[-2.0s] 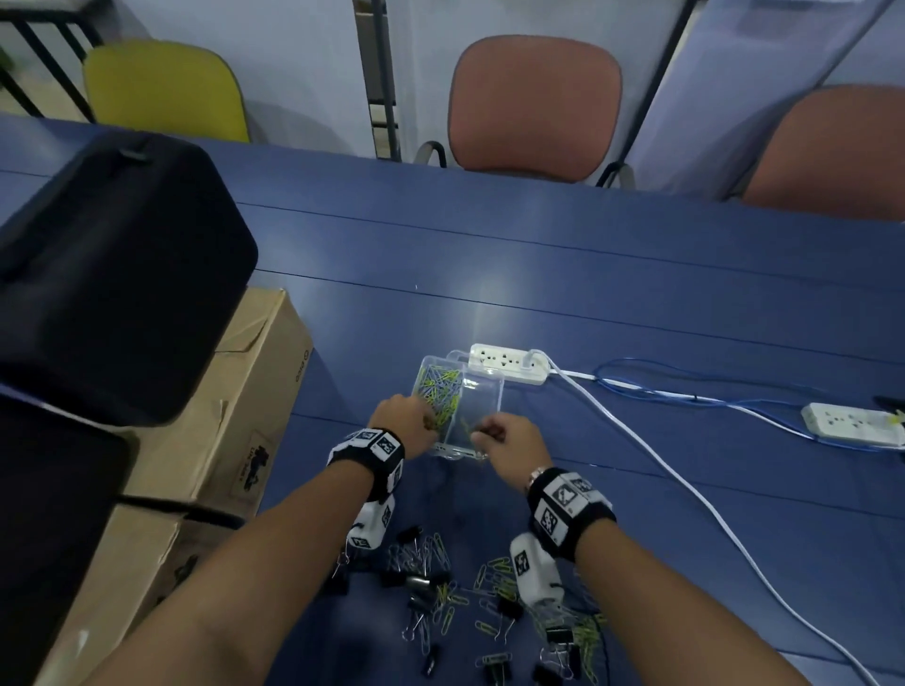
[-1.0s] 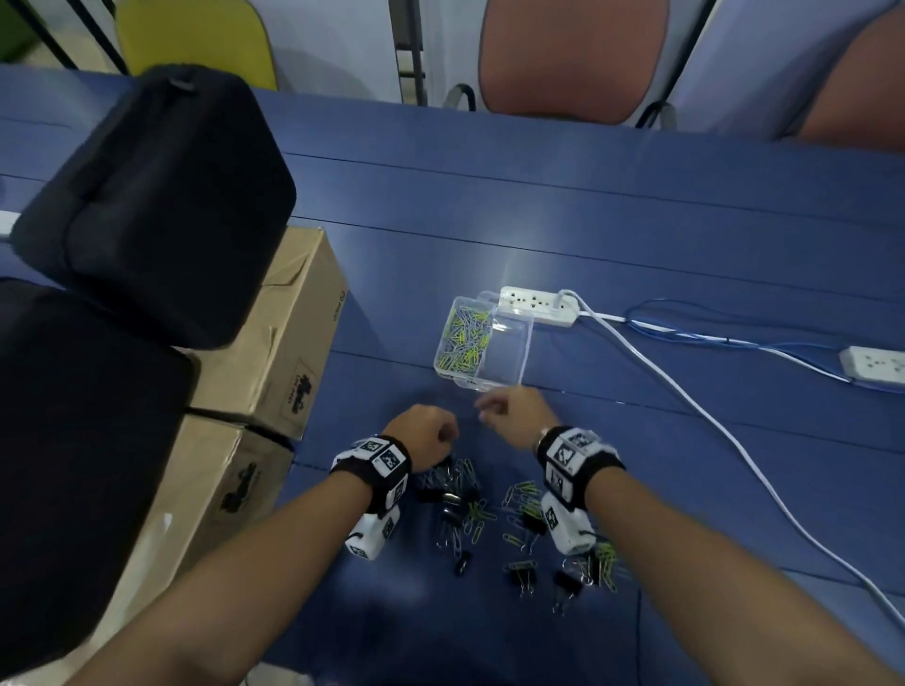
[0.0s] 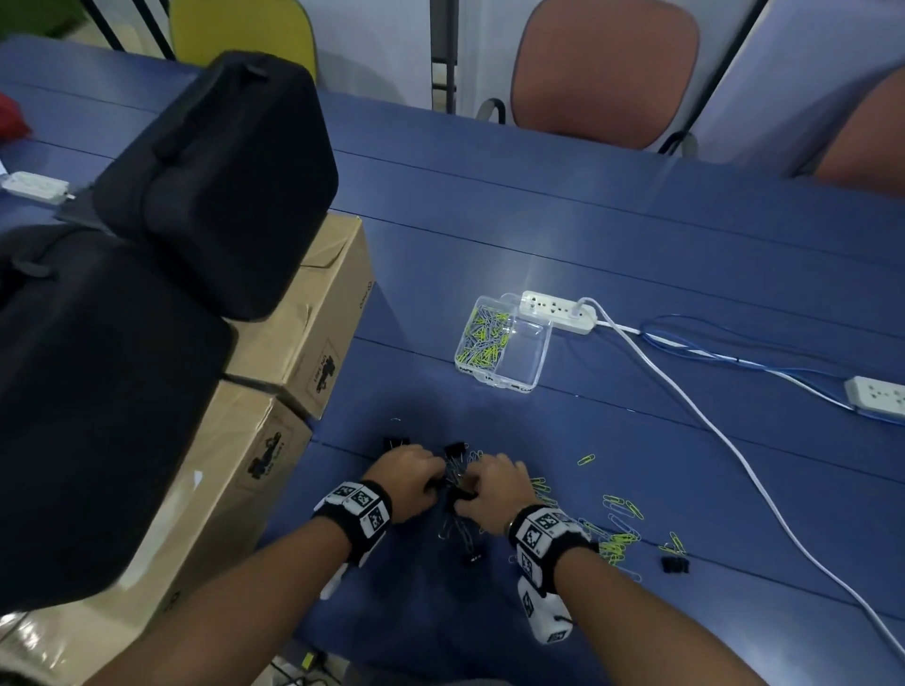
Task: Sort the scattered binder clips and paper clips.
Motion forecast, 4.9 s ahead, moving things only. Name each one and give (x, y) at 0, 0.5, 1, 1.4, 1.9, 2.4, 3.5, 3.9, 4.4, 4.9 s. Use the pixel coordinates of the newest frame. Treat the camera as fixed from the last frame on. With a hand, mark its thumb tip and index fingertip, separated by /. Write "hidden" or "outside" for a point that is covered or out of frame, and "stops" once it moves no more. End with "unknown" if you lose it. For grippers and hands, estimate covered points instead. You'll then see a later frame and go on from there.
black binder clip: (455, 450) (455, 450) (492, 422) stops
black binder clip: hidden hidden (455, 406) (453, 410) (451, 415) (454, 447) stops
left hand: (426, 490)/(427, 483) (431, 428)/(434, 423) (447, 420)/(443, 415) (432, 437)/(452, 424) (435, 434)/(440, 407) (486, 563)/(469, 527) (431, 526)/(437, 521) (460, 545)/(458, 526) (472, 538)/(456, 441) (457, 454)/(441, 407)
right hand: (458, 502)/(468, 491) (518, 422)/(531, 420) (497, 443)/(486, 433) (508, 479)/(494, 462) (496, 506)/(484, 481) (497, 508)/(498, 495) (526, 553)/(529, 517) (547, 605)/(558, 522) (516, 532)/(556, 477) (520, 514)/(529, 485)

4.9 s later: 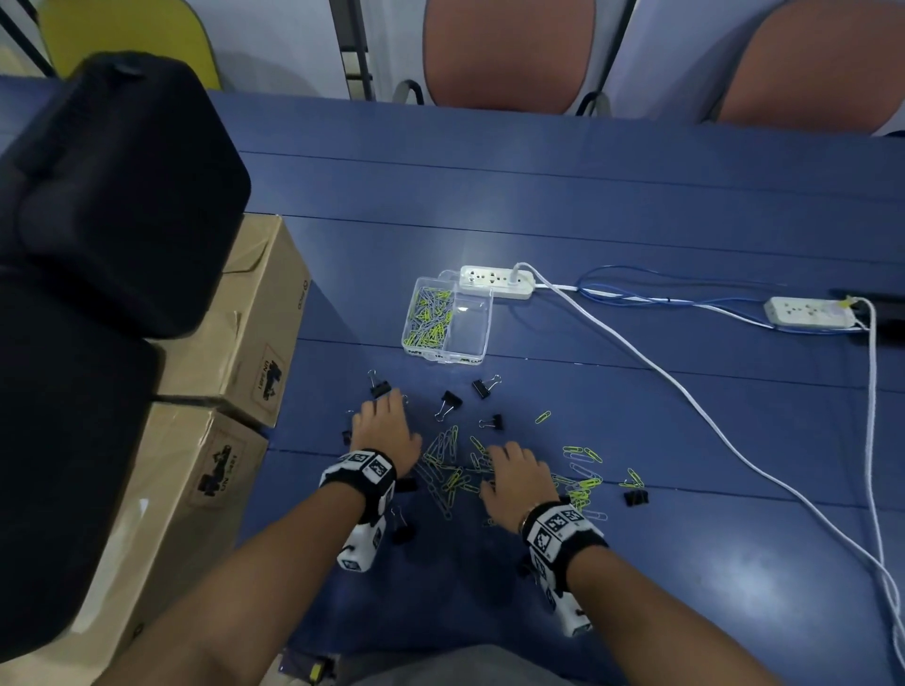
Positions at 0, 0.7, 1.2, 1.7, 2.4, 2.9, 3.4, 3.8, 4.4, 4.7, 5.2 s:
bunch of paper clips: hidden hidden hidden (463, 462) (444, 446) (433, 343) (429, 323) hidden hidden hidden hidden
bunch of paper clips: hidden hidden hidden (480, 469) (499, 470) (506, 444) (473, 343) (431, 299) hidden hidden hidden
left hand: (418, 434)/(395, 391) (427, 453)/(422, 418) (452, 520)/(456, 439) (445, 475)/(450, 469) (440, 463)/(449, 456) (426, 360)/(429, 351) (430, 332)/(433, 319) (393, 299)/(400, 293) (454, 423)/(459, 409) (460, 451)/(458, 431) (488, 493)/(471, 438)
right hand: (485, 478)/(492, 450) (487, 479)/(491, 440) (486, 508)/(486, 454) (506, 480)/(498, 478) (509, 474)/(503, 476) (508, 450)/(505, 452) (467, 352)/(467, 349) (424, 297)/(439, 294) (544, 407)/(536, 394) (531, 463)/(529, 437) (577, 464)/(581, 440)

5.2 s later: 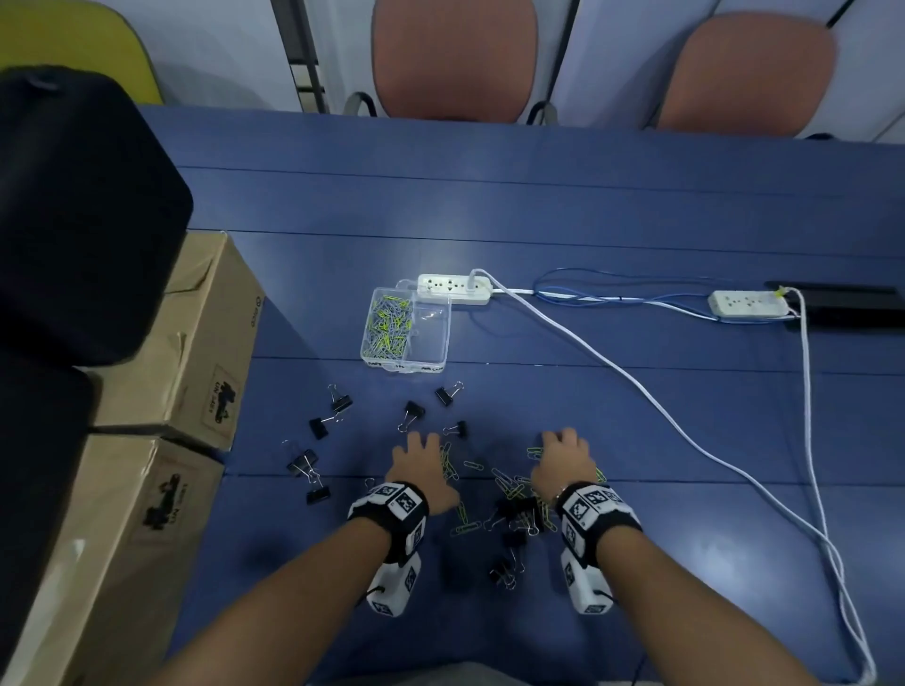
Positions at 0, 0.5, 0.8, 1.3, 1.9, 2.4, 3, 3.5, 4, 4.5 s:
bunch of paper clips: hidden hidden hidden hidden (425, 441) (391, 314) (381, 318) hidden hidden hidden
bunch of paper clips: hidden hidden hidden hidden (500, 462) (473, 422) (411, 307) (390, 300) hidden hidden
left hand: (454, 501)/(435, 447) (444, 475)/(456, 465) (453, 490)/(449, 480) (443, 485)/(448, 482) (424, 458)/(434, 450) (386, 330)/(396, 324) (379, 330)/(388, 314) (362, 331)/(370, 319) (413, 398)/(421, 393) (418, 428)/(419, 407)
right hand: (540, 465)/(543, 441) (501, 498)/(494, 467) (502, 492)/(496, 483) (499, 486)/(492, 481) (498, 468)/(495, 469) (471, 431)/(471, 427) (410, 320)/(407, 315) (389, 289)/(386, 291) (442, 326)/(442, 336) (518, 428)/(512, 431)

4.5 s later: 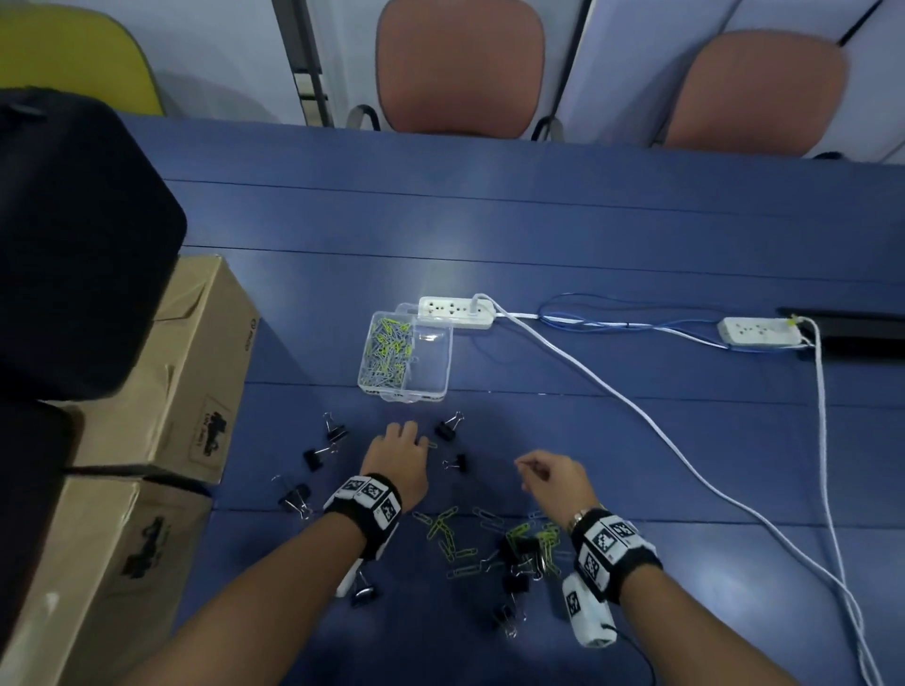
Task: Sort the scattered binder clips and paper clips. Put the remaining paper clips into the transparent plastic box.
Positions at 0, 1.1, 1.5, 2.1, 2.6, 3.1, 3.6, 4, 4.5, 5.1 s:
bunch of paper clips: hidden hidden hidden hidden (429, 539) (396, 401) (390, 348) (389, 339) hidden hidden
bunch of paper clips: hidden hidden hidden hidden (473, 544) (450, 422) (414, 342) (401, 325) hidden hidden
left hand: (417, 465)/(418, 440) (439, 565)/(449, 539) (424, 569)/(424, 568) (420, 567)/(436, 549) (424, 545)/(430, 542) (399, 407)/(398, 402) (383, 355)/(388, 355) (381, 345)/(381, 347) (397, 367)/(401, 367) (433, 452)/(443, 446)
right hand: (521, 468)/(515, 470) (476, 584)/(472, 564) (487, 606)/(481, 593) (480, 576)/(469, 555) (480, 551)/(472, 547) (445, 431)/(449, 429) (410, 350)/(411, 345) (392, 332)/(398, 322) (420, 315)/(411, 320) (530, 444)/(519, 447)

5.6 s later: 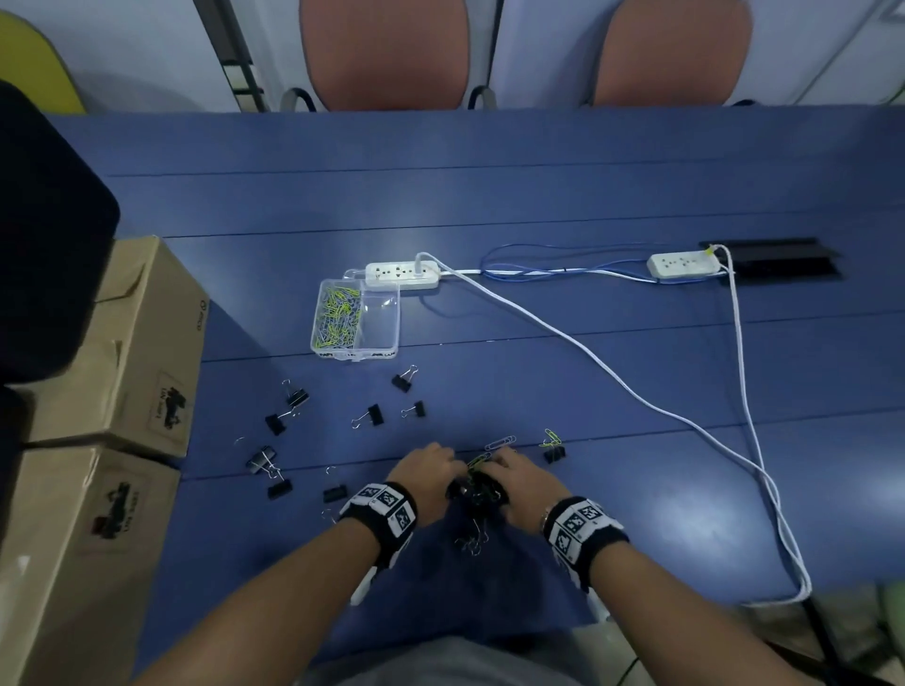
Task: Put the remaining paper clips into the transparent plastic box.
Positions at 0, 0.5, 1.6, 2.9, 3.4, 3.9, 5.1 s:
black binder clip: hidden (491, 453) (474, 410) stops
black binder clip: hidden (451, 484) (420, 429) stops
left hand: (446, 493)/(454, 481) (447, 487)/(451, 479) (445, 558)/(448, 554) (473, 564)/(495, 519) (415, 492)/(397, 457) (471, 503)/(458, 462) (449, 480)/(455, 479)
right hand: (505, 505)/(478, 471) (490, 484)/(488, 450) (527, 559)/(500, 521) (527, 566)/(531, 552) (552, 462)/(550, 431) (503, 493)/(509, 456) (521, 483)/(514, 483)

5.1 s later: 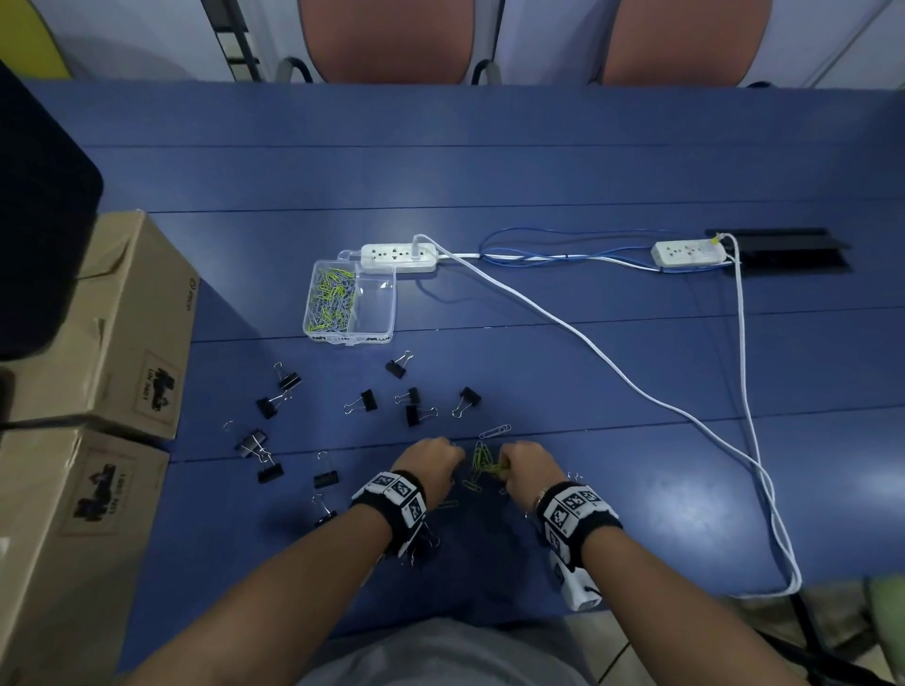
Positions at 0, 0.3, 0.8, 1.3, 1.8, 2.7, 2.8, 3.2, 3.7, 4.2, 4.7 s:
bunch of paper clips: (493, 465) (496, 455) (457, 401) (387, 315) (336, 280) hidden hidden hidden hidden hidden hidden
bunch of paper clips: hidden (479, 463) (479, 463) (479, 463) (479, 463) (479, 463) (479, 463) (481, 466) (490, 476) (479, 487) (476, 490)
left hand: (441, 468)/(447, 467) (429, 471)/(430, 465) (381, 391)/(381, 383) (320, 307)/(328, 305) (302, 307)/(296, 297) (423, 419)/(428, 410) (439, 459)/(454, 431) (438, 493)/(465, 452) (447, 524)/(462, 447) (445, 474)/(454, 470) (437, 473)/(458, 460)
right hand: (514, 472)/(507, 472) (500, 465)/(501, 466) (461, 416)/(463, 415) (388, 329)/(388, 326) (339, 287)/(339, 282) (455, 358)/(446, 357) (497, 397)/(484, 397) (514, 478)/(492, 440) (492, 511)/(511, 447) (507, 486)/(496, 477) (506, 492)/(496, 480)

